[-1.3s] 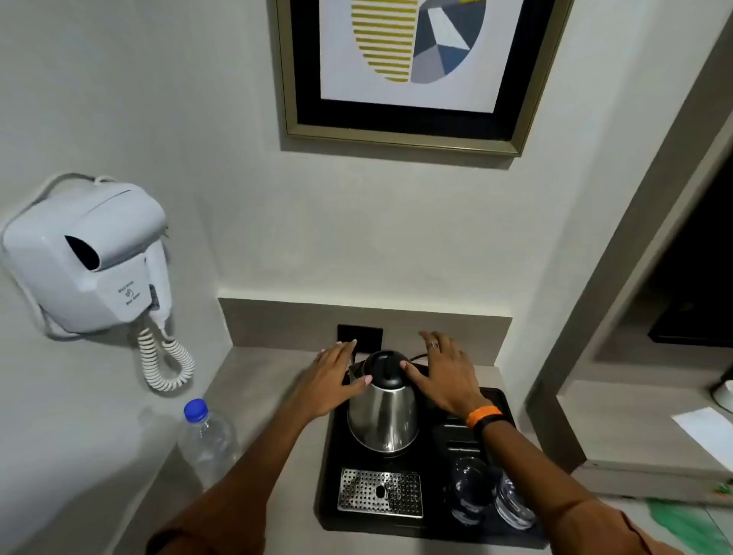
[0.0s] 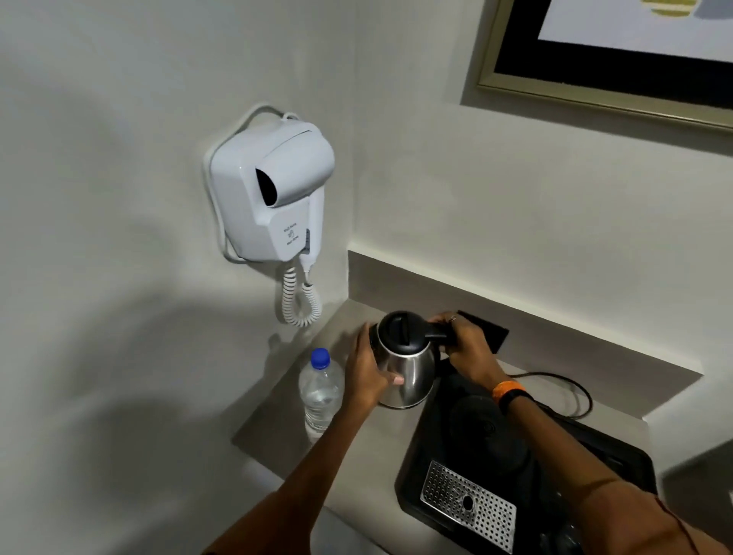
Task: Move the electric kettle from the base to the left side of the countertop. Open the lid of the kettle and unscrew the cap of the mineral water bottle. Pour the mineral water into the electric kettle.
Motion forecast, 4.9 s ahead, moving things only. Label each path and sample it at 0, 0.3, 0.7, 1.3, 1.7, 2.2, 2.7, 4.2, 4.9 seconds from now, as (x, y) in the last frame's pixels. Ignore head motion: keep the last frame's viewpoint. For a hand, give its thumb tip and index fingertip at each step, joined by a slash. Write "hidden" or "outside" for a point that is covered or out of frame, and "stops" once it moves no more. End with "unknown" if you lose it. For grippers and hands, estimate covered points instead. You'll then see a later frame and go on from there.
steel electric kettle with black lid: (404, 362) (396, 370) (395, 371) (386, 373) (385, 375) (387, 373) stops
clear plastic water bottle: (322, 397) (322, 397) (322, 397) (322, 397) (322, 397) (322, 397) (325, 394) (292, 351) (285, 351)
blue bottle cap: (320, 358) (320, 358) (320, 358) (319, 356) (320, 356) (313, 361) (306, 366) hidden hidden
left hand: (406, 386)/(370, 330) (400, 390)/(364, 335) (395, 386)/(360, 338) (323, 356)/(321, 345) (327, 357)/(327, 339) (317, 349)/(328, 345) (347, 371)/(317, 358) (369, 350)/(363, 331) (367, 351)/(354, 329)
right hand: (452, 351)/(431, 330) (443, 359)/(422, 340) (431, 357)/(415, 343) (393, 344)/(403, 326) (404, 331)/(403, 327) (429, 325)/(413, 324) (430, 324)/(416, 319) stops

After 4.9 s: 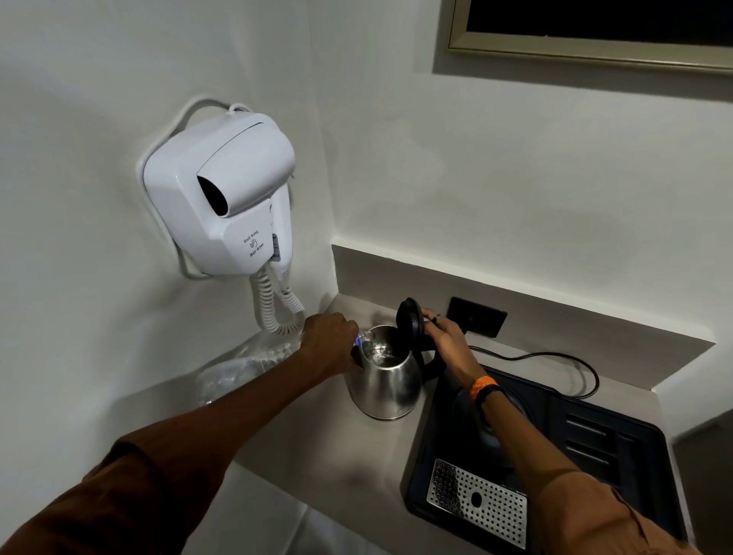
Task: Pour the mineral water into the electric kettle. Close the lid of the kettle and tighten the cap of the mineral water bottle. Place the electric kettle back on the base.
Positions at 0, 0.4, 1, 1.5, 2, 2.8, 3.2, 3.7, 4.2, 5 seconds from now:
steel electric kettle with black lid: (385, 374) (385, 375) (384, 375) (384, 376) (384, 375) (385, 375) (384, 374) (385, 376) (384, 376) (408, 353)
clear plastic water bottle: (269, 366) (269, 368) (273, 371) (314, 395) (327, 399) stops
left hand: (358, 354)/(343, 332) (358, 356)/(342, 332) (361, 356)/(348, 333) (352, 352)/(334, 342) (340, 362)/(324, 356) (336, 345)/(342, 328) (328, 345)/(332, 329) (320, 357)/(327, 350) (326, 357)/(325, 347) (429, 369)/(393, 306)
right hand: (422, 322)/(407, 309) (421, 321)/(408, 310) (422, 320)/(408, 307) (423, 320)/(410, 311) (422, 318)/(410, 312) (422, 319)/(409, 312) (421, 319)/(409, 312) (391, 334)/(394, 320) (382, 348)/(389, 326) (446, 345)/(447, 319)

